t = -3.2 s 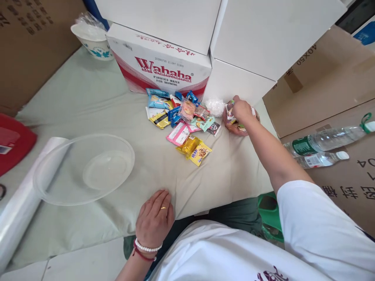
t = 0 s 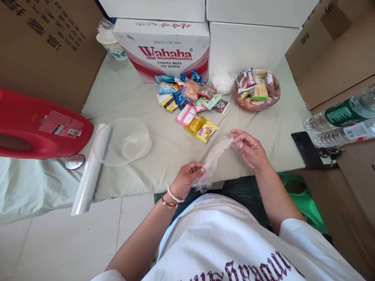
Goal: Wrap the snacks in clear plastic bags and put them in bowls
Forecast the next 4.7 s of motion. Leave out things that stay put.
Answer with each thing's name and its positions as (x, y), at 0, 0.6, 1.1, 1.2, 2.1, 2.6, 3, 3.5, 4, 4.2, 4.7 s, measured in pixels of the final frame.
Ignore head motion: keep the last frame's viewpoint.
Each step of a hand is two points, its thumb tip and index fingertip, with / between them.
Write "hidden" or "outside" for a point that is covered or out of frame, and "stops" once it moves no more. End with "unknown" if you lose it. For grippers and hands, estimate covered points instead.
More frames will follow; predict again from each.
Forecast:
clear plastic bag: (214, 160) (208, 158) (205, 161) (205, 163) (208, 162) (207, 164) (210, 167) (204, 166) (200, 160) (204, 160) (204, 162)
left hand: (205, 167)/(203, 167) (201, 158)/(197, 163) (187, 151)/(187, 159) (190, 153)/(187, 160) (192, 154)/(191, 151) (189, 154)/(185, 153) (193, 159)/(195, 160) (180, 151)/(178, 156) (162, 149)/(160, 150) (184, 155)/(184, 147) (190, 156)/(184, 142)
right hand: (238, 141)/(239, 141) (206, 157)/(210, 159) (228, 153)/(230, 156) (227, 154)/(230, 156) (223, 165)/(228, 165) (227, 165)/(230, 167) (218, 153)/(219, 145) (221, 144)/(225, 148) (222, 131)/(224, 139) (218, 133)/(222, 139) (227, 152)/(227, 149)

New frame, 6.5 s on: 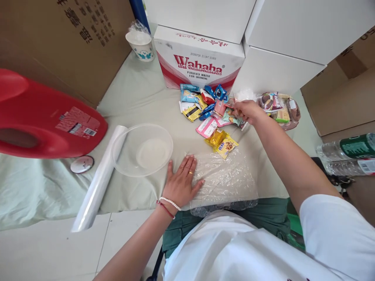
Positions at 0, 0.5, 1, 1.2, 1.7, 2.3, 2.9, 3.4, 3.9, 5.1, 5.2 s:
clear plastic bag: (224, 180) (224, 180) (224, 180) (224, 180) (224, 180) (224, 180) (217, 179) (220, 173) (220, 171) (226, 178) (228, 179)
pink and orange snack packet: (221, 108) (223, 110) (225, 111) (222, 157) (217, 174) (214, 176) (219, 172) (219, 172) (219, 172) (222, 174) (223, 175)
left hand: (202, 179)/(198, 159) (202, 179)/(198, 159) (204, 180)/(198, 159) (202, 178)/(198, 159) (202, 178)/(198, 159) (201, 178)/(197, 158) (184, 198)/(204, 188) (193, 172)/(192, 175) (201, 169)/(185, 151) (220, 187)/(224, 173) (221, 186)/(224, 173)

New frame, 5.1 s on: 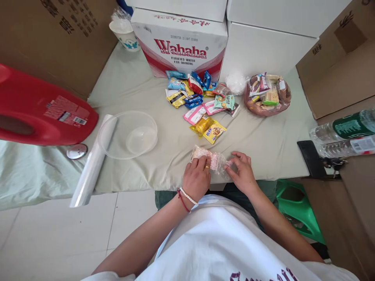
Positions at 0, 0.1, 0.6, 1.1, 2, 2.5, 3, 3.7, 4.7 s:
clear plastic bag: (214, 162) (215, 163) (196, 153) (211, 154) (282, 81) hidden hidden (278, 85) (278, 85)
pink and orange snack packet: (210, 159) (211, 160) (197, 154) (211, 155) (281, 83) hidden hidden (278, 86) (278, 86)
clear plastic bag: hidden hidden hidden hidden hidden (237, 78) (239, 69) (224, 167) (225, 160)
left hand: (206, 170)/(210, 157) (206, 169)/(211, 157) (193, 180)/(202, 175) (196, 168)/(192, 155) (190, 170)/(193, 166) (188, 172)/(194, 167) (187, 171)/(192, 169) (229, 154)/(220, 150) (221, 161)/(217, 158)
right hand: (226, 165)/(229, 163) (226, 161)/(229, 164) (193, 160)/(198, 155) (211, 157)/(210, 150) (276, 78)/(275, 84) (243, 69)/(247, 71) (255, 67)/(261, 68) (241, 167)/(237, 167) (237, 150)/(235, 154)

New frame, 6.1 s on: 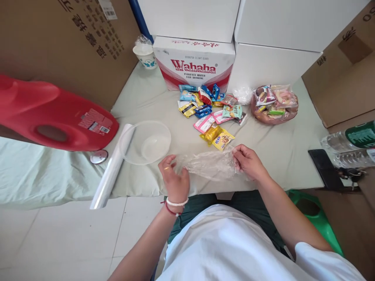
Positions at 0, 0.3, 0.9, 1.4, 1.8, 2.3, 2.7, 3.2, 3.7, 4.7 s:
clear plastic bag: (208, 165) (218, 165) (226, 168) (223, 174) (223, 174) (223, 174) (223, 174) (223, 174) (217, 172) (224, 171)
dark blue snack packet: (203, 111) (203, 111) (203, 111) (203, 111) (201, 110) (204, 110) (227, 169) (229, 164) (226, 169) (226, 169)
left hand: (186, 167)/(176, 159) (215, 179)/(220, 178) (203, 170)/(202, 165) (205, 180)/(204, 160) (205, 181)/(202, 161) (205, 181)/(202, 161) (205, 181)/(200, 157) (205, 181)/(200, 158) (186, 198)/(202, 182) (201, 183)/(208, 174)
right hand: (230, 149)/(235, 154) (232, 147)/(236, 152) (245, 149)/(244, 153) (240, 122)/(238, 124) (204, 118)/(196, 106) (208, 117)/(204, 103) (232, 175)/(224, 160) (230, 172)/(226, 156) (245, 203)/(234, 188) (221, 150)/(219, 135)

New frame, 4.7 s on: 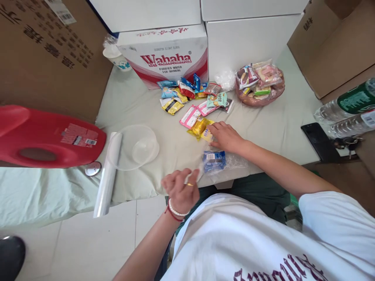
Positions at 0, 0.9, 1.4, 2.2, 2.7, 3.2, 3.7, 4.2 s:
clear plastic bag: (216, 162) (214, 161) (213, 162) (205, 160) (205, 157) (205, 156) (206, 156) (202, 159)
left hand: (192, 178)/(198, 168) (190, 160)/(186, 162) (196, 155)/(190, 153) (187, 180)/(192, 170) (189, 165)/(184, 168) (210, 176)/(218, 164) (209, 169)/(215, 160) (205, 170)/(213, 165)
right hand: (211, 142)/(207, 127) (230, 182)/(227, 163) (215, 174)/(215, 166) (215, 151)/(217, 153) (215, 151)/(216, 153) (214, 153)/(214, 155) (205, 141)/(205, 130) (212, 166)/(205, 162)

